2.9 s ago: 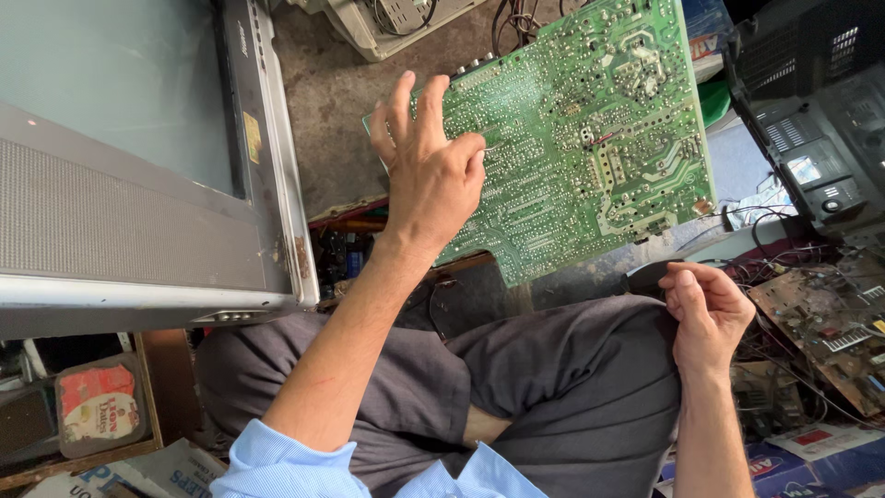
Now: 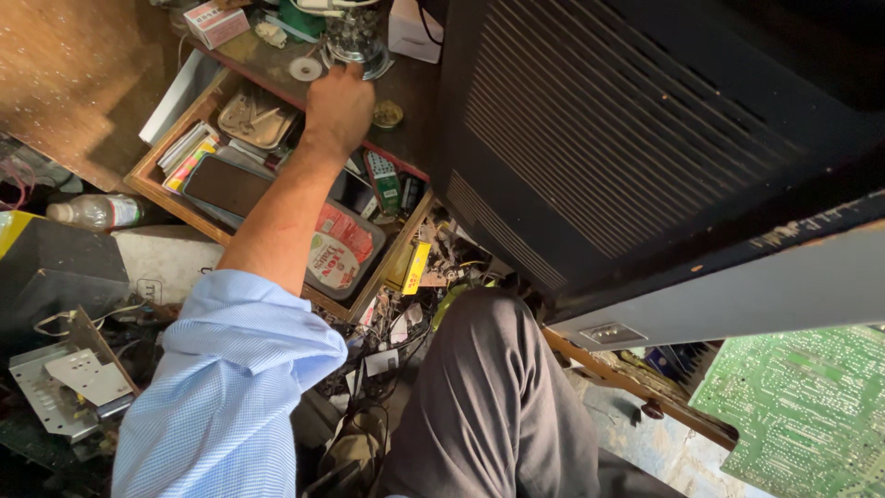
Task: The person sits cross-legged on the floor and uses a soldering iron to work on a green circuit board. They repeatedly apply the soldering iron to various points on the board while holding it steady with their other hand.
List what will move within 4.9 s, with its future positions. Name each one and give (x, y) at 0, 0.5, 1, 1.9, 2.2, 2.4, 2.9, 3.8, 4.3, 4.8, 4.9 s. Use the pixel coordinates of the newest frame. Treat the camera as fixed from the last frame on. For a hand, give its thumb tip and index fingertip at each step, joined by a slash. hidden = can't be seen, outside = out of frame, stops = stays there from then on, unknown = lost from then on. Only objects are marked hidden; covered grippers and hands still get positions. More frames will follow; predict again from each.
short thin piece of solder wire: hidden hidden hidden outside (875, 395) hidden hidden (861, 394) (816, 364) stops
left hand: (358, 96)/(358, 94) (351, 96)/(356, 96) (486, 363)/(484, 364) (884, 409)/(883, 407) (861, 387)/(855, 391) (851, 380)/(847, 385) (821, 363)/(813, 364) (854, 385)/(844, 385) (811, 356)/(802, 356) (824, 361)/(818, 360) (823, 360)/(818, 359)

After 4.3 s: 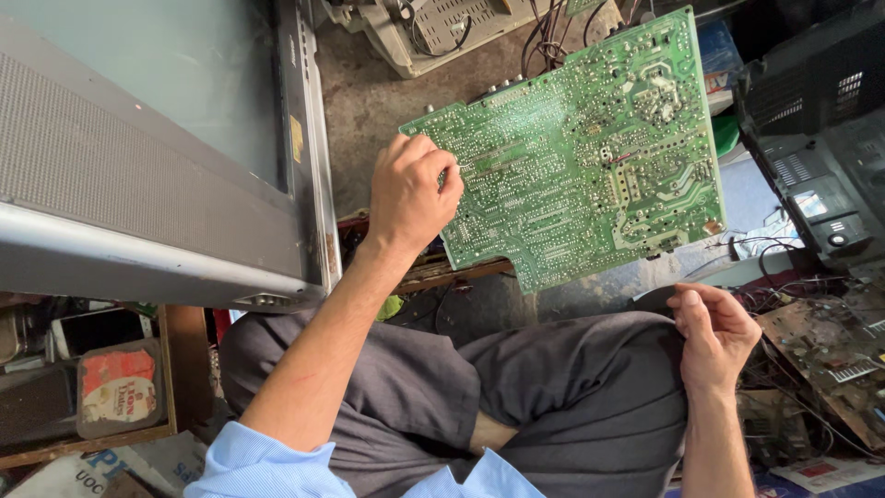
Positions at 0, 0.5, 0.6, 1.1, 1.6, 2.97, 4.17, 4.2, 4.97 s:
short thin piece of solder wire: (462, 167) (461, 168) (461, 168) (461, 169) (471, 162) (465, 168) (490, 167) (491, 167) (513, 160)
left hand: (452, 166)/(447, 172) (452, 165)/(446, 172) (452, 165)/(446, 169) (453, 170)/(450, 171) (460, 161)/(457, 166) (452, 167)/(445, 174) (477, 162)/(470, 170) (479, 161)/(472, 170) (492, 155)/(488, 168)

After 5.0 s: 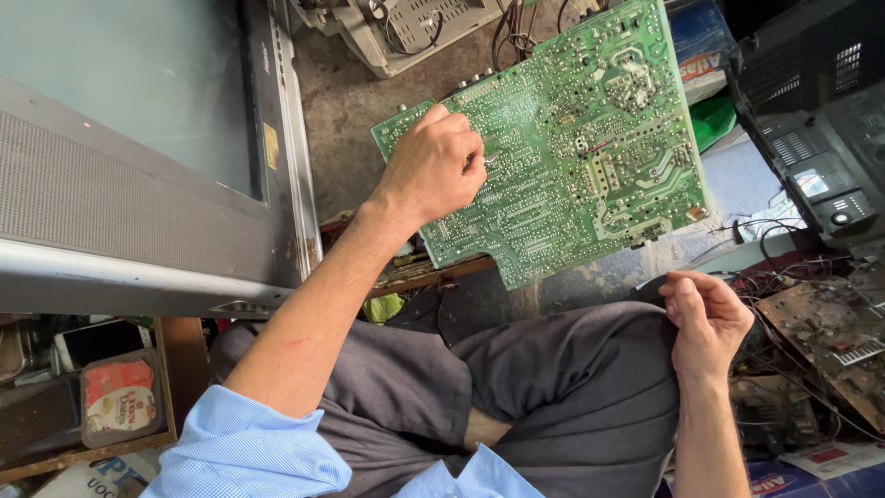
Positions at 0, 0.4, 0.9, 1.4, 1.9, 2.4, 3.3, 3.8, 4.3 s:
yellow-handled soldering iron: hidden hidden hidden hidden hidden hidden hidden (468, 279) (559, 193)
short thin piece of solder wire: (489, 158) hidden hidden hidden hidden (322, 387) (393, 362) (389, 317) (383, 253)
left hand: (468, 154)/(465, 167) (455, 166)/(448, 174) (430, 178)/(428, 186) (408, 288)/(403, 301) (316, 483)/(322, 478) (326, 410)/(341, 404) (388, 380)/(393, 378) (402, 314)/(410, 311) (373, 271)/(386, 266)
right hand: (684, 280)/(676, 275) (684, 282)/(676, 275) (685, 282)/(677, 276) (615, 302)/(617, 296) (382, 357)/(419, 351) (446, 417)/(447, 416) (432, 246)/(431, 255) (456, 303)/(441, 301) (538, 266)/(534, 240)

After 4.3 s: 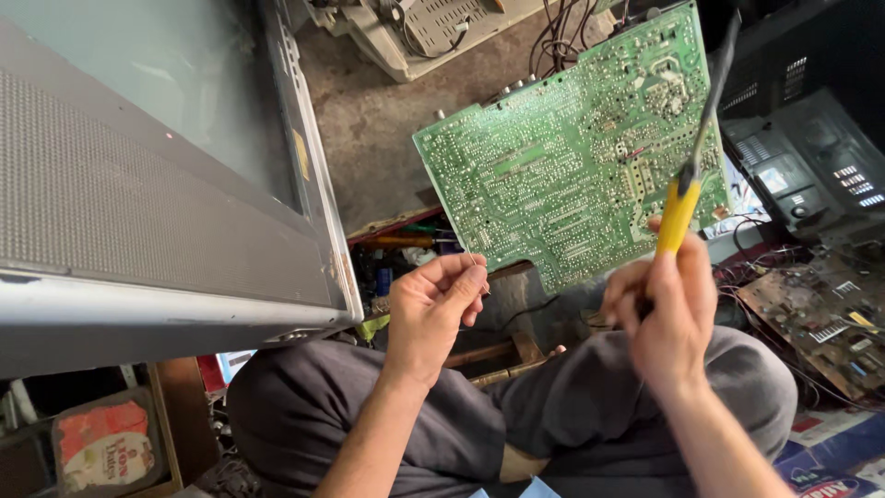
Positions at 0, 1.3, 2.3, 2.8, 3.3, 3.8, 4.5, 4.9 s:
yellow-handled soldering iron: (687, 180) (663, 154) (648, 207) (658, 208) (649, 216) (644, 210) (636, 207) (634, 208)
short thin piece of solder wire: (485, 250) hidden (527, 128) (530, 139) (544, 143) stops
left hand: (479, 270)/(487, 265) (507, 254)/(506, 248) (517, 127)/(509, 125) (516, 131)/(509, 132) (527, 134)/(523, 133) stops
right hand: (669, 254)/(650, 229) (668, 230)/(644, 204) (667, 232)/(683, 209) (680, 239)/(706, 224) (668, 241)/(695, 234) (662, 236)/(687, 226) (655, 232)/(679, 220) (654, 233)/(679, 222)

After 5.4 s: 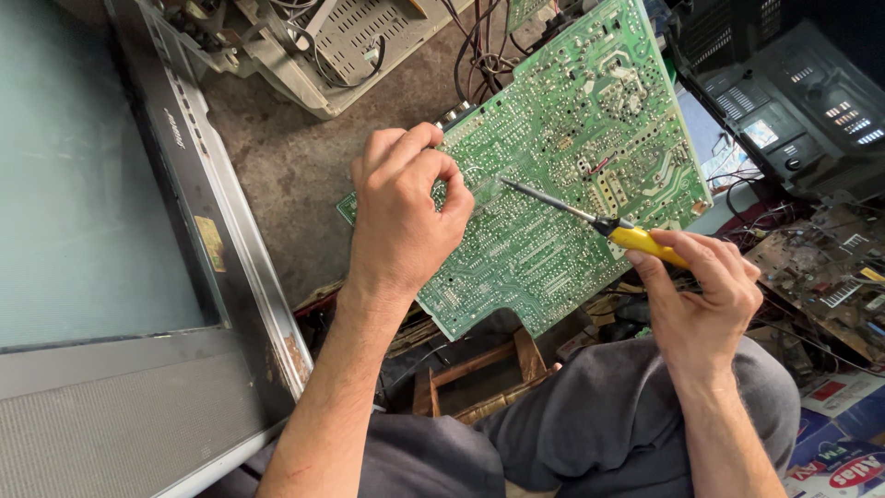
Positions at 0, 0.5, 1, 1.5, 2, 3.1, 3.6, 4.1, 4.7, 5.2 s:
green circuit board: (542, 177) (542, 177) (542, 177) (542, 177) (542, 177) (542, 177) (542, 177) (571, 171) (599, 174) (605, 184)
yellow-handled soldering iron: (608, 228) (674, 202) (636, 223) (667, 213) (681, 215) (767, 194) (779, 175) (858, 115) (815, 76) (723, 208)
short thin piece of solder wire: (478, 187) (532, 243) (582, 296) (602, 301) (599, 311) (431, 177) (425, 183) (436, 216) (499, 279) (496, 281)
left hand: (454, 179)/(450, 183) (451, 216)/(453, 218) (575, 300)/(578, 305) (595, 309)/(590, 309) (585, 317)/(577, 318) (422, 187)/(409, 186) (413, 196)/(397, 193) (424, 230)/(411, 231) (492, 293)/(479, 293) (483, 295)/(471, 300)
right hand: (636, 252)/(660, 239) (644, 256)/(649, 240) (592, 299)/(601, 270) (605, 293)/(621, 262) (615, 292)/(635, 260) (706, 238)/(701, 230) (717, 223)/(718, 214) (786, 175)/(787, 169) (762, 121)/(758, 110) (704, 255)/(734, 227)

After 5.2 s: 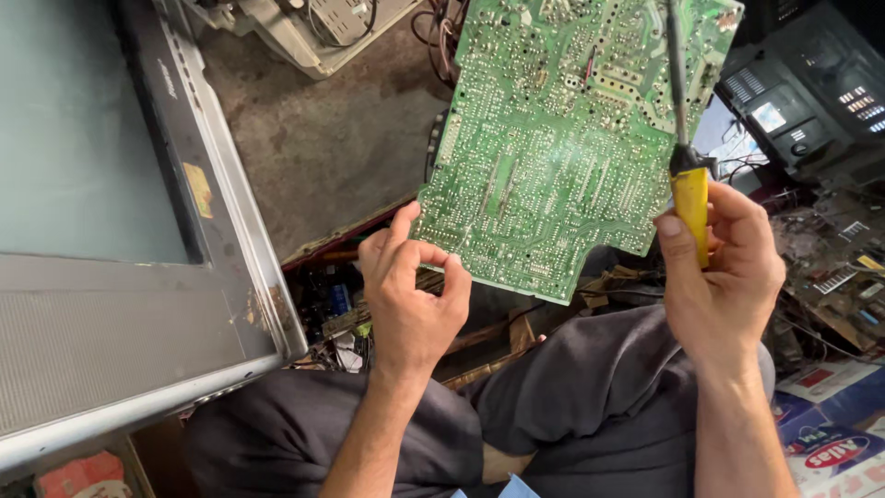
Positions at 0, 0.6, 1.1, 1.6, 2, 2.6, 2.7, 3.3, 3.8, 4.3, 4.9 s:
green circuit board: (567, 138) (555, 118) (555, 118) (555, 118) (555, 118) (555, 118) (555, 118) (560, 123) (557, 125) stops
yellow-handled soldering iron: (686, 162) (640, 199) (620, 212) (624, 209) (625, 206) (622, 204) (620, 204) (609, 211) (602, 212) stops
short thin piece of solder wire: (462, 243) (469, 200) (468, 216) (422, 189) (414, 182) (423, 174) (426, 173) (481, 198) stops
left hand: (449, 258)/(436, 262) (451, 217)/(439, 216) (443, 210)/(430, 208) (410, 203)/(397, 206) (397, 202)/(403, 177) (416, 180)/(411, 179) (417, 179)/(412, 178) (457, 197)/(452, 196) (454, 197)/(449, 197) stops
right hand: (667, 211)/(697, 181) (670, 220)/(699, 206) (642, 230)/(670, 219) (647, 231)/(672, 215) (648, 230)/(673, 216) (645, 225)/(672, 216) (644, 224)/(671, 215) (633, 228)/(657, 215) (629, 230)/(650, 215) (627, 231)/(648, 213) (622, 230)/(643, 212)

